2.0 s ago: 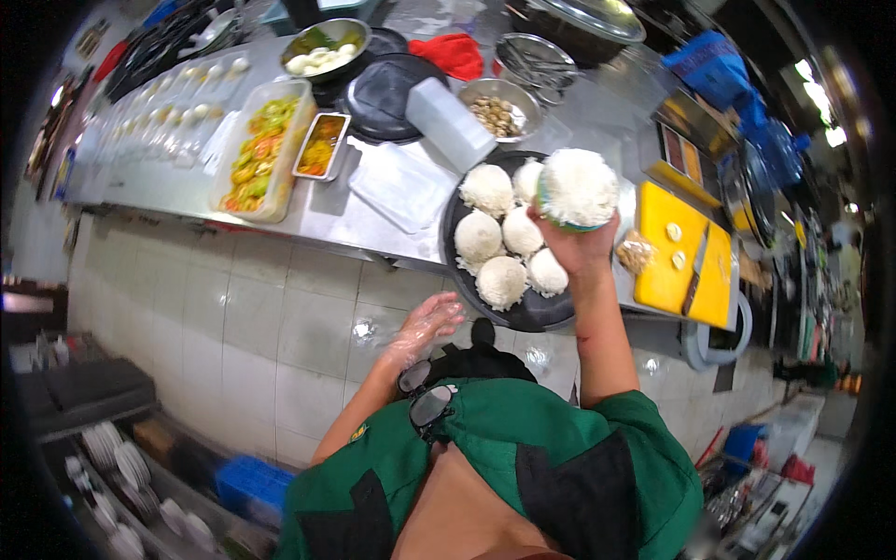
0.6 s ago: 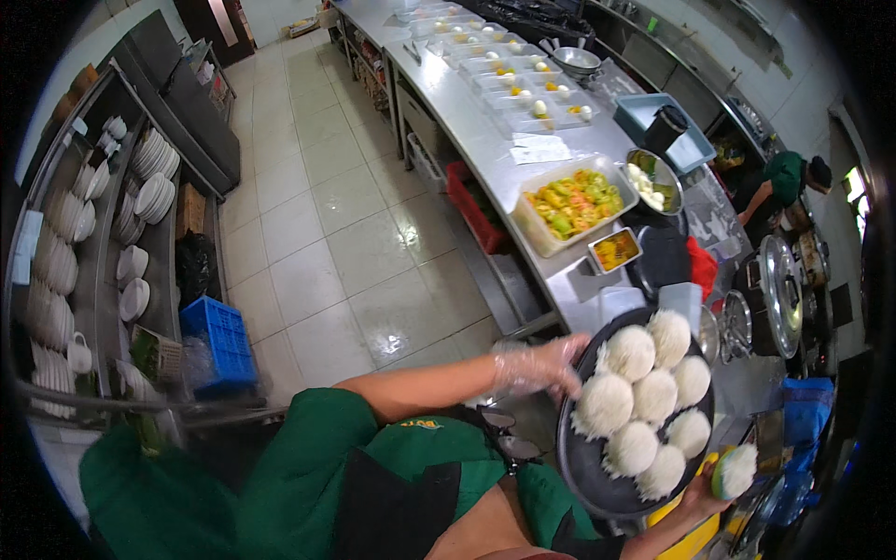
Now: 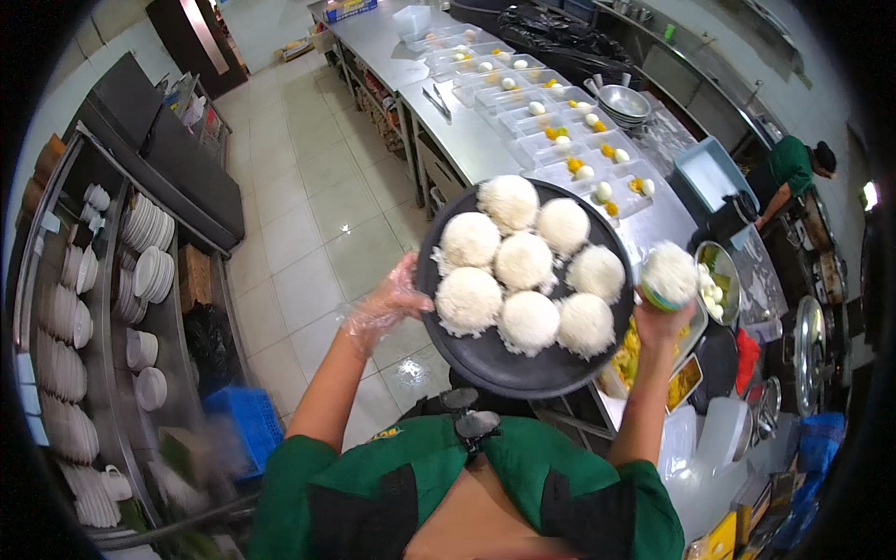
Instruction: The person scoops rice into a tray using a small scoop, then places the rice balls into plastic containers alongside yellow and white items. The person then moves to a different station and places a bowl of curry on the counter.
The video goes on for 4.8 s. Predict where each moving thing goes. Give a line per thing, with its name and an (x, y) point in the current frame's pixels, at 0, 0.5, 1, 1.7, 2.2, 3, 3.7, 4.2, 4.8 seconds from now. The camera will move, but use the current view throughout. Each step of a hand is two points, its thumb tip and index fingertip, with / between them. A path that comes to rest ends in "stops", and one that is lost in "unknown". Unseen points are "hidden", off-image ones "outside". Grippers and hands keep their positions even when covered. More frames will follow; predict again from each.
round black tray: (525, 288) (429, 167) (446, 157) (450, 157) (438, 160) (398, 134) (446, 157) (452, 166) (422, 143)
green rice scoop: (664, 293) (515, 171) (623, 200) (607, 216) (617, 209) (414, 141) (546, 132) (650, 213) (478, 130)
white rice ball: (669, 272) (513, 154) (612, 182) (613, 213) (612, 233) stops
white rice ball: (508, 203) (407, 134) (422, 131) (421, 134) (412, 141) (471, 122) (531, 107) (590, 149) (646, 200)
white rice ball: (563, 225) (442, 134) (455, 129) (456, 129) (447, 136) (436, 122) (465, 148) (461, 150) (461, 141)
white rice ball: (596, 273) (473, 172) (486, 163) (488, 160) (482, 164) (460, 140) (488, 177) (483, 178) (484, 156)
white rice ball: (524, 262) (421, 150) (436, 144) (439, 145) (428, 148) (397, 132) (439, 145) (443, 151) (423, 135)
white rice ball: (584, 323) (472, 203) (484, 195) (490, 191) (485, 195) (483, 202) (482, 208) (479, 211) (484, 184)
white rice ball: (528, 321) (432, 178) (445, 169) (452, 171) (442, 173) (406, 147) (447, 173) (452, 181) (433, 157)
white rice ball: (469, 241) (385, 171) (402, 165) (403, 167) (396, 175) (397, 162) (403, 171) stops
white rice ball: (468, 300) (390, 202) (407, 195) (413, 197) (407, 206) (404, 187) (406, 206) (405, 208) (415, 200)
left hand: (431, 307)/(430, 257) (369, 209)/(366, 190) (383, 204)/(383, 186) (382, 204)/(381, 193) (373, 206)/(380, 202) (388, 195)/(386, 181) (372, 208)/(375, 196) (371, 209)/(373, 198) (391, 207)/(387, 198)
right hand: (692, 284)/(675, 259) (544, 155)/(525, 146) (641, 178)/(625, 182) (596, 225)/(617, 208) (603, 216)/(628, 199) (414, 154)/(419, 133) (561, 110)/(545, 107) (652, 206)/(672, 210) (472, 136)/(490, 124)

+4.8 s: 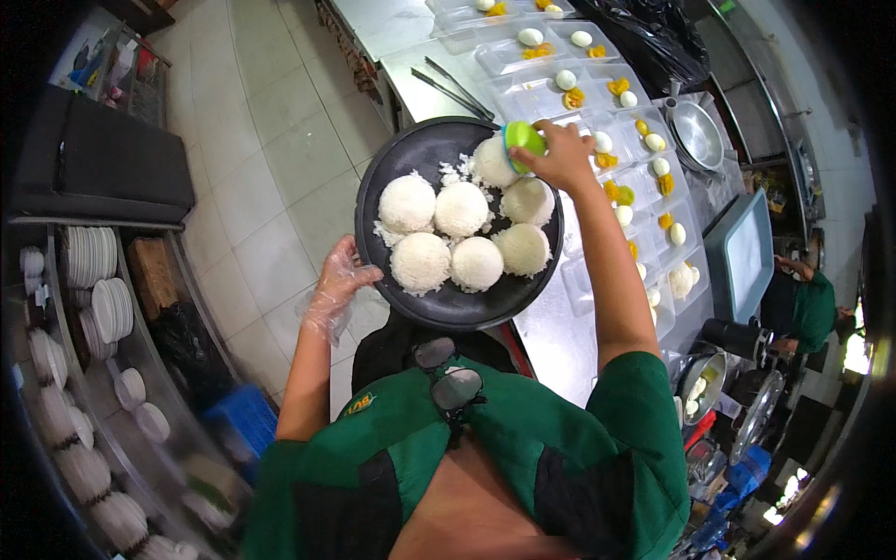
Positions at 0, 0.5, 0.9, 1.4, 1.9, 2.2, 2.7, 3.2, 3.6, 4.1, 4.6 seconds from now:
green rice scoop: (522, 144) (451, 159) (511, 152) (699, 244) (696, 220) (539, 205) (496, 181) (564, 162) (614, 155) (543, 176) (458, 219)
white rice ball: (494, 161) (490, 152) (487, 144) (700, 223) (673, 241) stops
white rice ball: (528, 202) (533, 193) (530, 204) (512, 201) (523, 205) (517, 207) (528, 180) (540, 151) (590, 153) (593, 155) (597, 158)
white rice ball: (461, 209) (458, 220) (460, 220) (439, 218) (449, 222) (463, 225) (467, 226) (459, 226) (459, 227) (466, 227) (538, 216)
white rice ball: (522, 249) (514, 249) (531, 253) (514, 252) (525, 256) (533, 257) (535, 251) (535, 254) (535, 254) (536, 255) (546, 247)
white rice ball: (476, 263) (476, 265) (485, 270) (467, 268) (476, 272) (487, 275) stops
white rice ball: (420, 262) (424, 266) (428, 269) (415, 268) (421, 273) (431, 275) stops
left hand: (384, 272)/(373, 242) (397, 281)/(387, 250) (387, 283)/(374, 246) (371, 275)/(367, 251) (379, 280)/(372, 251) (391, 278)/(381, 253) (403, 286)/(389, 256) (395, 283)/(382, 257) (395, 283)/(384, 258) stops
right hand: (514, 157)/(540, 136) (454, 180)/(464, 144) (523, 114)/(497, 127) (723, 221)/(701, 210) (691, 206)/(704, 225) (532, 188)/(558, 199) (497, 154)/(509, 157) (560, 138)/(545, 142) (628, 137)/(627, 142) (573, 149)/(581, 164) (476, 207)/(481, 207)

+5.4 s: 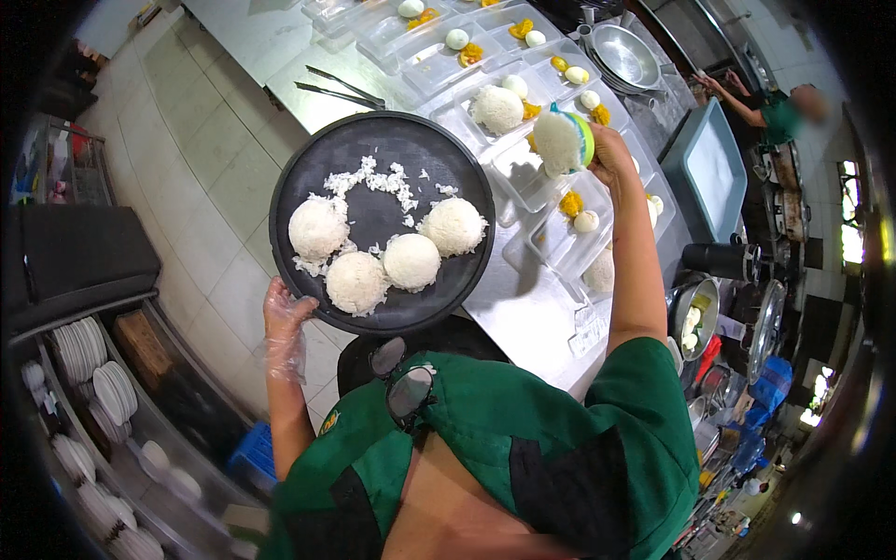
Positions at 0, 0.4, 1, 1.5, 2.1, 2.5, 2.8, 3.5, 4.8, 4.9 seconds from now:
round black tray: (382, 224) (381, 223) (376, 224) (381, 223) (382, 223) (382, 223) (380, 224) (382, 221) (394, 208) (395, 203)
green rice scoop: (578, 143) (554, 145) (449, 211) (518, 158) (570, 216) (568, 215) (537, 213) (456, 220) (435, 138) (365, 185)
white rice ball: (454, 225) (453, 224) (471, 189) (487, 158) hidden hidden hidden (580, 204) stops
white rice ball: (412, 260) (413, 258) (414, 260) (409, 256) (407, 256) (412, 258) (415, 256) (436, 222) (598, 104) (598, 104)
white rice ball: (318, 228) (316, 229) (317, 227) (319, 229) (321, 228) (320, 229) (318, 228) (324, 225) (338, 207) (331, 205)
white rice ball: (356, 281) (357, 280) (358, 282) (354, 279) (354, 280) (356, 281) (358, 280) (361, 282) (379, 265) (381, 261)
left hand: (316, 300)/(301, 275) (316, 300)/(301, 275) (317, 299)/(303, 274) (312, 299)/(298, 274) (312, 299)/(300, 275) (316, 299)/(302, 275) (316, 297)/(303, 274) (316, 301)/(300, 264) (332, 285)/(317, 254) (337, 283)/(317, 247)
right hand: (575, 120)/(566, 127) (566, 124)/(575, 134) (453, 180)/(464, 184) (501, 139)/(501, 147) (592, 200)/(596, 209) (595, 196)/(599, 203) (564, 198)/(567, 201) (461, 189)/(464, 204) (460, 103)/(462, 103) (373, 154)/(377, 150)

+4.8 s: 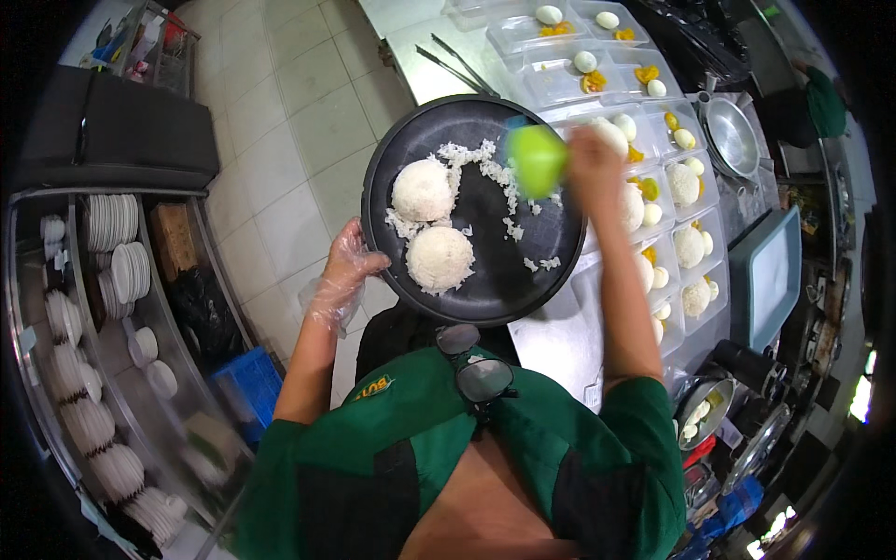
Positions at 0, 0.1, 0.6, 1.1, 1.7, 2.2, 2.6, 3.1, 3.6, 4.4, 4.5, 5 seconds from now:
round black tray: (473, 210) (477, 206) (487, 205) (488, 202) (491, 196) (497, 191) (468, 151) (454, 69) (449, 50) outside outside outside
green rice scoop: (536, 158) (455, 178) (473, 149) (667, 135) (698, 105) (479, 237) (541, 176) (639, 89) (620, 113) outside outside outside
white rice ball: (423, 190) (418, 188) (454, 136) (654, 111) (678, 130) stops
white rice ball: (440, 258) (443, 257) (464, 252) (464, 249) (472, 246) (495, 206) (515, 174) (625, 68) (593, 125) (598, 98) stops
left hand: (388, 260)/(383, 224) (394, 260)/(387, 219) (399, 257)/(394, 217) (392, 246)/(388, 211) (396, 235)/(389, 196) (407, 231)/(415, 214) (369, 214)/(383, 180) (359, 127)/(367, 103) (373, 106)/(372, 106) (349, 18)/(347, 16) (337, 20)/(335, 17) (325, 22)/(330, 13)
right hand: (572, 135)/(572, 135) (474, 152)/(477, 149) (492, 117)/(493, 140) (663, 119)/(658, 119) (720, 104)/(717, 119) (487, 227)/(493, 240) (542, 152)/(533, 167) (635, 63)/(626, 64) (645, 103)/(646, 113) (650, 93)/(655, 68) (640, 82)/(639, 62) (609, 42)/(604, 24)

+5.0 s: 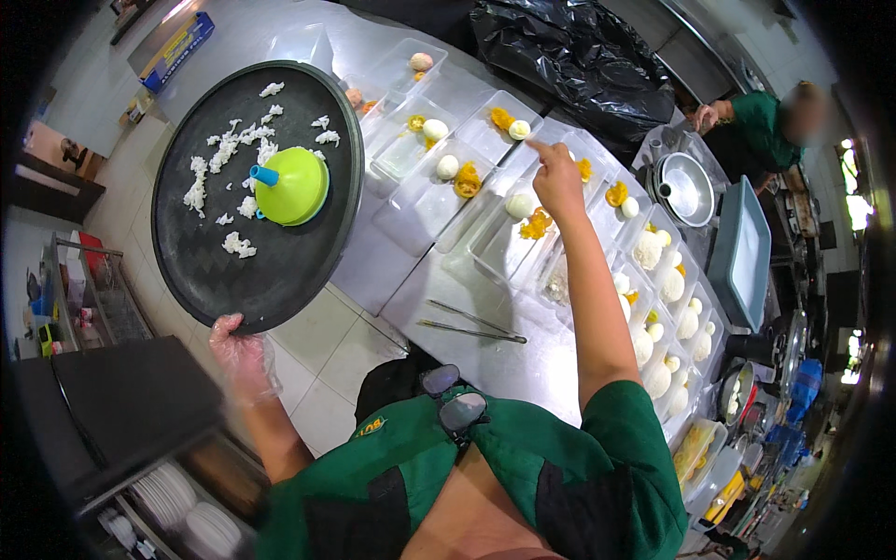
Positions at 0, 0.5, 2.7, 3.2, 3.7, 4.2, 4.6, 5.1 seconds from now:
right hand: (545, 169)/(530, 144) (462, 157)/(444, 123) outside outside outside outside outside outside

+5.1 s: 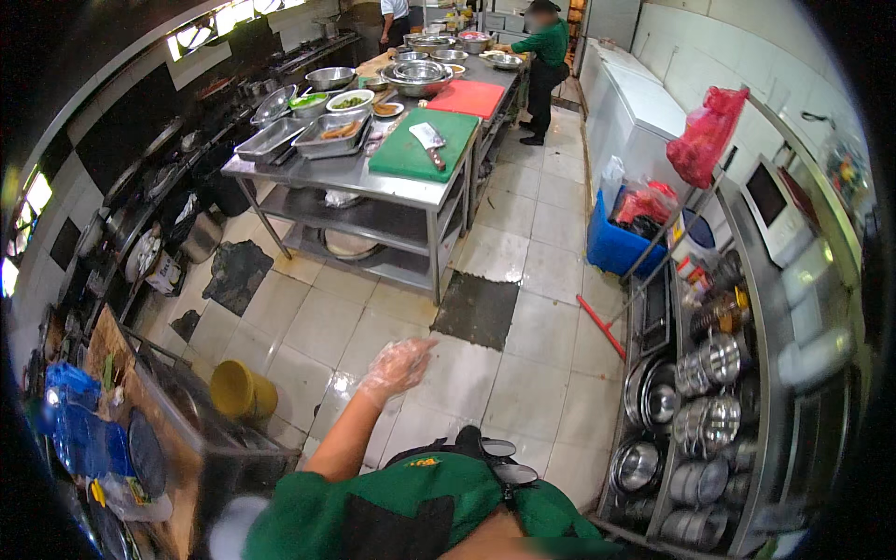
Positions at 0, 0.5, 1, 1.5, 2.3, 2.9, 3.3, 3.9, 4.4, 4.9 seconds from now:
stack of nested steel bowls: (419, 76) (419, 76) (419, 76) (419, 76) (409, 80) (404, 86) stops
steel mixing bowl: hidden (447, 57) (447, 57) (447, 57) (447, 57) (443, 65) (440, 52) (439, 46) (455, 73) (460, 89)
cooked meat pieces: hidden hidden hidden hidden (453, 55) (447, 73) (440, 58) (436, 85) stops
left hand: (427, 360)/(434, 341) (423, 193)/(421, 191) (486, 115)/(485, 110) (445, 105)/(441, 107) (461, 86)/(457, 88) (457, 73)/(454, 75) (459, 73)/(456, 76) (463, 78)/(458, 81) (484, 82)/(481, 86) (469, 88)/(462, 92)
right hand: (547, 506)/(545, 511) (566, 288)/(568, 292) (587, 217)/(589, 221) (488, 94)/(485, 98) (434, 79)/(431, 82) (459, 67)/(457, 72) (459, 56)/(455, 54) (456, 53)/(452, 43) (471, 67)/(469, 73) (453, 66)/(447, 72)

